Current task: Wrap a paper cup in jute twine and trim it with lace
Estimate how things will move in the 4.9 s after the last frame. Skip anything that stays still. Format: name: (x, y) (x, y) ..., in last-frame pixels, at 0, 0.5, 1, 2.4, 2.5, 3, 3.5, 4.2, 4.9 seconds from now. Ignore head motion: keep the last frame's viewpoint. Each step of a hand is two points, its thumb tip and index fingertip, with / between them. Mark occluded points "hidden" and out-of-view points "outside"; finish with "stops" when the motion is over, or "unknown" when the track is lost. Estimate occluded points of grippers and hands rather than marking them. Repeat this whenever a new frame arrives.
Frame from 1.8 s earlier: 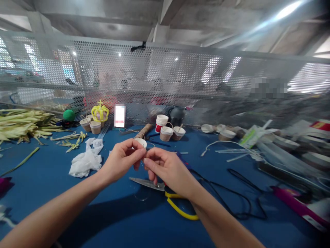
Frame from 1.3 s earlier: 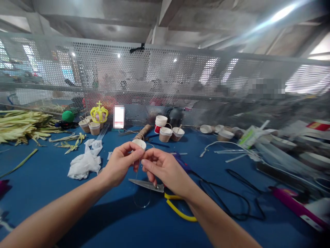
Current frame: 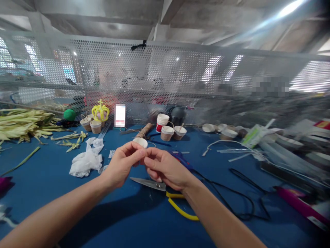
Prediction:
thin metal wire: hidden hidden (150, 168) (145, 153) (145, 153) (144, 149) (142, 164) (140, 158) (140, 161)
left hand: (147, 149)/(142, 154) (148, 150)/(144, 155) (148, 151)/(143, 154) (143, 147)/(141, 148) (143, 148)/(141, 149) (142, 146)/(141, 149) (139, 142)/(134, 144) (137, 139)/(131, 142) (134, 138)/(129, 140)
right hand: (143, 158)/(142, 159) (142, 159)/(144, 163) (143, 160)/(144, 163) (142, 153)/(142, 162) (142, 153)/(142, 162) (147, 150)/(140, 157) (150, 153)/(138, 169) (142, 161)/(140, 171) (144, 168)/(141, 175)

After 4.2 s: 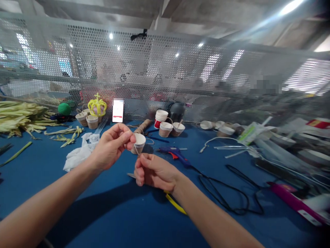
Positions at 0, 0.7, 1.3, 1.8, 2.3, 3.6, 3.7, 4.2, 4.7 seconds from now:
thin metal wire: (138, 153) (137, 155) (139, 157) (139, 155) (139, 155) (141, 164) hidden hidden hidden
left hand: (134, 133)/(129, 136) (132, 131)/(126, 133) (134, 134)/(129, 137) (133, 133)/(128, 135) (131, 132)/(126, 134) (139, 147)/(145, 137) (146, 168)/(153, 166) (138, 166)/(139, 170) (139, 158)/(139, 165)
right hand: (140, 156)/(138, 166) (142, 164)/(138, 171) (142, 168)/(141, 176) (143, 166)/(143, 172) (143, 166)/(143, 173) (142, 169)/(144, 175) (145, 174)/(146, 179) (150, 174)/(150, 181) (163, 128)/(164, 125)

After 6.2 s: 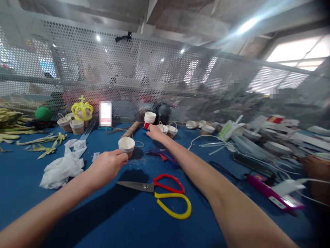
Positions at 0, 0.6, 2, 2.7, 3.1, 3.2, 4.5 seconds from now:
thin metal wire: hidden (132, 152) (136, 181) (142, 192) (143, 192) (143, 192) (138, 174)
blue-handled pliers: (145, 137) (153, 137) (141, 208) stops
left hand: (125, 161)/(125, 165) (131, 157)/(126, 159) (139, 177)/(130, 179) (147, 192)/(137, 193) (147, 193)/(138, 194) (147, 193)/(138, 194) (140, 178)/(132, 180)

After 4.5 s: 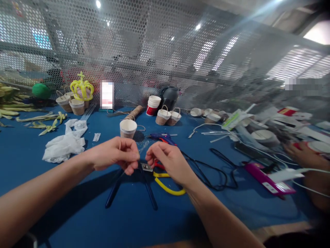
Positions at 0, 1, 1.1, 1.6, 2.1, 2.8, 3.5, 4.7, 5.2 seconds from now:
thin metal wire: (141, 153) (143, 153) (142, 151) (144, 146) (137, 144) (140, 149) (139, 148) stops
blue-handled pliers: (136, 176) (155, 144) (156, 142) (160, 146) (155, 150) (153, 154) (151, 154) stops
left hand: (143, 157)/(134, 159) (144, 160)/(136, 162) (144, 155)/(136, 157) (148, 152)/(138, 156) (140, 149)/(132, 152) (141, 147)/(139, 150) (140, 147)/(139, 155) (140, 146)/(138, 151) (142, 146)/(136, 152)
right hand: (148, 147)/(148, 157) (155, 146)/(153, 148) (156, 143)/(158, 150) (160, 152)/(145, 139) (149, 153)/(142, 135) (150, 158)/(141, 142) (149, 159)/(141, 142) (148, 158)/(140, 141) (149, 157)/(141, 144)

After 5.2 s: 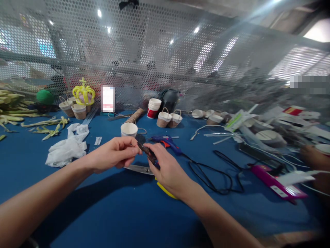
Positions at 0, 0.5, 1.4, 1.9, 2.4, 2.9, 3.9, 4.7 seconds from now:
thin metal wire: (139, 149) (139, 150) (139, 147) (138, 148) (138, 149) (139, 149) (141, 155) (134, 166)
blue-handled pliers: (150, 156) (150, 156) (153, 157) (152, 158) (150, 158) (152, 158) (151, 173) (151, 173)
left hand: (142, 149)/(137, 155) (141, 149)/(136, 156) (140, 146)/(139, 153) (137, 147)/(137, 154) (138, 147)/(137, 154) (140, 150)/(138, 155) (143, 156)/(138, 162) (139, 163)/(140, 167)
right hand: (150, 160)/(142, 147) (148, 160)/(140, 149) (148, 157)/(140, 147) (147, 159)/(140, 149) (146, 160)/(140, 152) (145, 158)/(139, 149) (145, 155)/(144, 154) (145, 157)/(146, 161)

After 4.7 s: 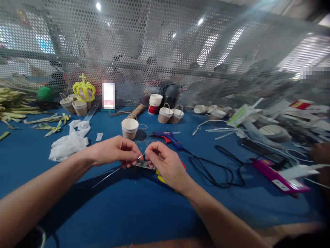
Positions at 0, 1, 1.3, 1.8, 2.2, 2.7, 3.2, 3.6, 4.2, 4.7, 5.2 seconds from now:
thin metal wire: (135, 160) (137, 148) (136, 145) (123, 149) (127, 151) (135, 143) (136, 137) stops
blue-handled pliers: (150, 165) (142, 165) (141, 164) (150, 147) (151, 149) (152, 151) (151, 150) stops
left hand: (140, 157)/(141, 161) (140, 150)/(133, 153) (137, 146)/(132, 150) (134, 137)/(127, 143) (136, 139)/(128, 145) (136, 140)/(131, 145) (135, 141)/(132, 144) (133, 142)/(131, 147) (129, 141)/(132, 144) (131, 140)/(131, 144) (131, 142)/(129, 145)
right hand: (146, 151)/(147, 155) (136, 166)/(141, 156) (139, 175)/(140, 162) (147, 156)/(144, 136) (146, 155)/(144, 138) (146, 158)/(141, 144) (145, 155)/(142, 149) stops

